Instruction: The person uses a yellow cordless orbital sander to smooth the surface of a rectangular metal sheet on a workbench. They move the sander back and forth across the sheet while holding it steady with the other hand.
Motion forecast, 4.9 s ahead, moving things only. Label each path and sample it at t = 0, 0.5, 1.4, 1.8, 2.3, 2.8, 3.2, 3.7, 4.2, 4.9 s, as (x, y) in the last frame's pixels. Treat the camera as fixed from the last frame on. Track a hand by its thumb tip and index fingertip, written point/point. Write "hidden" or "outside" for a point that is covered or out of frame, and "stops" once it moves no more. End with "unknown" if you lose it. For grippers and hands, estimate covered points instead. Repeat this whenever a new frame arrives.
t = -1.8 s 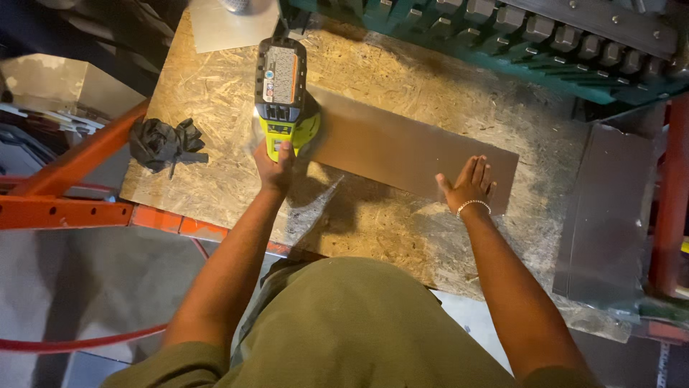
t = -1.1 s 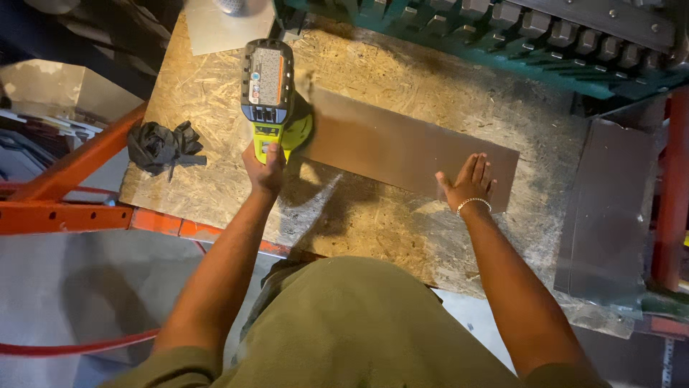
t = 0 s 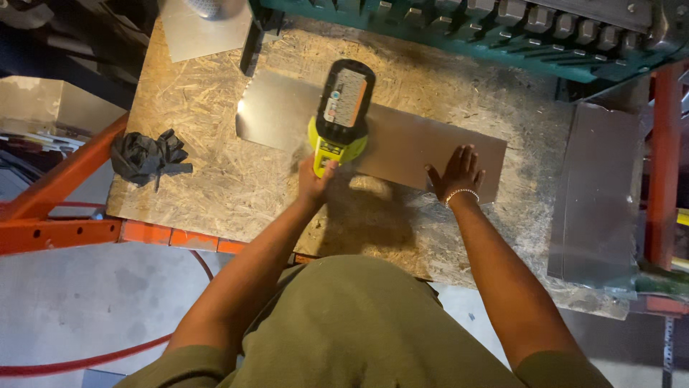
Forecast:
yellow cordless orbital sander: (341, 121) (382, 134) (363, 131) (310, 112) (254, 100) (243, 98) (259, 102) (303, 104) (358, 110) (363, 116)
long rectangular metal sheet: (372, 140) (370, 141) (369, 150) (367, 148) (365, 150) stops
left hand: (339, 162)/(333, 168) (372, 176)/(367, 179) (355, 175)/(350, 175) (303, 152)/(302, 161) (260, 133)/(263, 146) (247, 131)/(254, 142) (264, 135)/(269, 146) (303, 139)/(303, 152) (354, 147)/(349, 154) (353, 155)/(349, 158)

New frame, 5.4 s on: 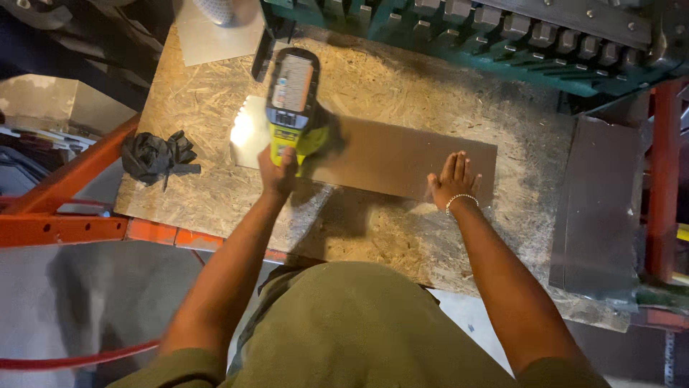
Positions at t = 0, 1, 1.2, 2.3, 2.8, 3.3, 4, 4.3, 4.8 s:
yellow cordless orbital sander: (293, 111) (263, 107) (276, 108) (372, 130) (401, 145) (345, 124) (251, 110) (250, 115) (276, 119)
left hand: (293, 146)/(292, 156) (266, 140)/(270, 151) (280, 142)/(283, 155) (368, 169)/(361, 172) (387, 181)/(383, 183) (336, 160)/(332, 164) (256, 143)/(261, 155) (255, 149)/(259, 162) (275, 153)/(276, 167)

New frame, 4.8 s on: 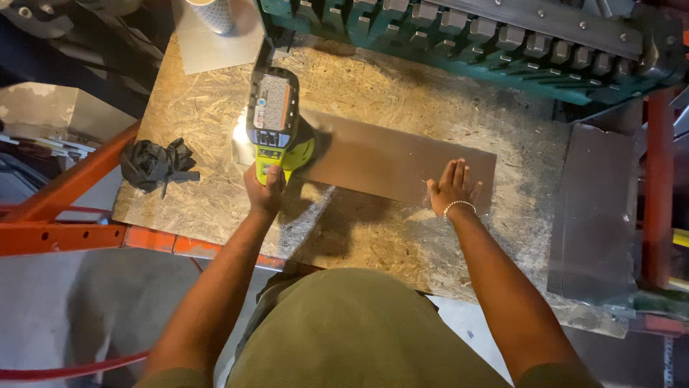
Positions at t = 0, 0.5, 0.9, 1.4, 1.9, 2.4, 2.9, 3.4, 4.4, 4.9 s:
yellow cordless orbital sander: (276, 129) (309, 135) (344, 140) (391, 150) (393, 160) (353, 148) (292, 135) (245, 127) (258, 111) (284, 106)
left hand: (275, 163)/(276, 177) (305, 171)/(305, 181) (338, 178)/(335, 181) (378, 189)/(377, 190) (373, 196)/(371, 198) (341, 186)/(337, 189) (285, 169)/(285, 181) (245, 163)/(244, 169) (256, 145)/(260, 155) (283, 139)/(287, 152)

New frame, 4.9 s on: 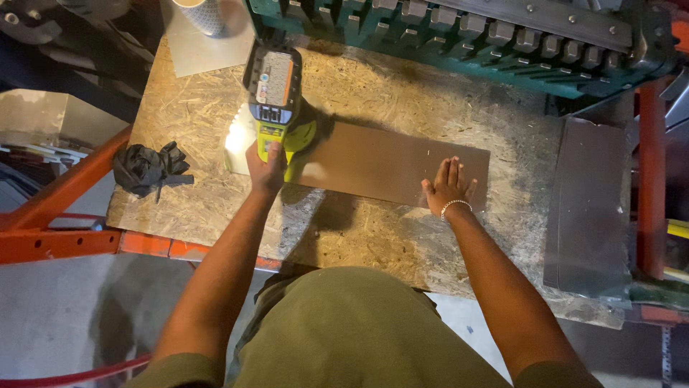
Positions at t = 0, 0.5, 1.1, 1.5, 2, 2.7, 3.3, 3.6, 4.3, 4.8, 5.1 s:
yellow cordless orbital sander: (277, 108) (322, 114) (381, 128) (407, 132) (394, 129) (285, 112) (218, 103) (233, 113) (234, 126) (267, 137) (300, 141)
left hand: (276, 141)/(281, 153) (317, 148)/(315, 161) (370, 162)/(365, 167) (396, 164)/(387, 168) (387, 161)/(379, 167) (279, 146)/(281, 158) (219, 137)/(226, 146) (230, 147)/(235, 157) (234, 161)/(239, 169) (262, 172)/(261, 180) (291, 178)/(290, 188)

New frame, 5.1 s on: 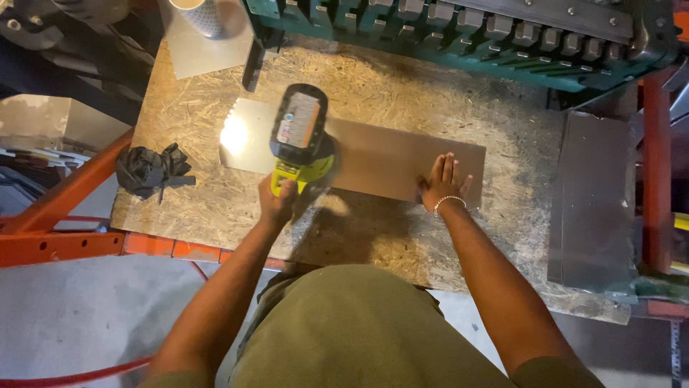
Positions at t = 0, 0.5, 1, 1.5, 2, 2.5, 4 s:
yellow cordless orbital sander: (299, 142) (344, 149) (386, 155) (404, 149) (363, 126) (288, 111) (275, 111)
long rectangular metal sheet: (354, 156) (354, 155) (355, 154) (355, 153) (356, 157) (357, 157) (369, 161)
left hand: (291, 179)/(290, 189) (333, 186)/(328, 195) (371, 194)/(366, 198) (389, 186)/(384, 190) (351, 161)/(346, 168) (283, 143)/(285, 156) (272, 144)/(272, 156)
right hand: (420, 176)/(441, 157) (420, 175)/(443, 155) (421, 176)/(444, 156) (423, 178)/(443, 159) (423, 176)/(444, 158) (424, 178)/(444, 158) (437, 180)/(457, 161)

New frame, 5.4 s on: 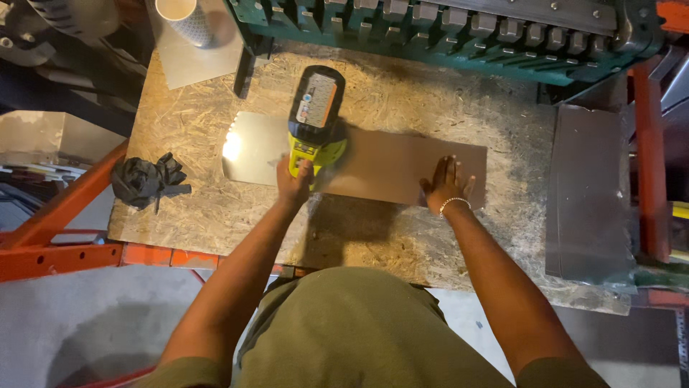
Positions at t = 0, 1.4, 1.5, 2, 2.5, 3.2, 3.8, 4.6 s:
yellow cordless orbital sander: (315, 125) (405, 140) (410, 140) (402, 135) (354, 127) (252, 118) (223, 120) (238, 124)
left hand: (308, 157)/(308, 173) (394, 173)/(386, 180) (399, 174)/(390, 180) (390, 168)/(383, 175) (340, 161)/(335, 171) (253, 152)/(256, 163) (224, 154)/(230, 162) (247, 157)/(249, 166)

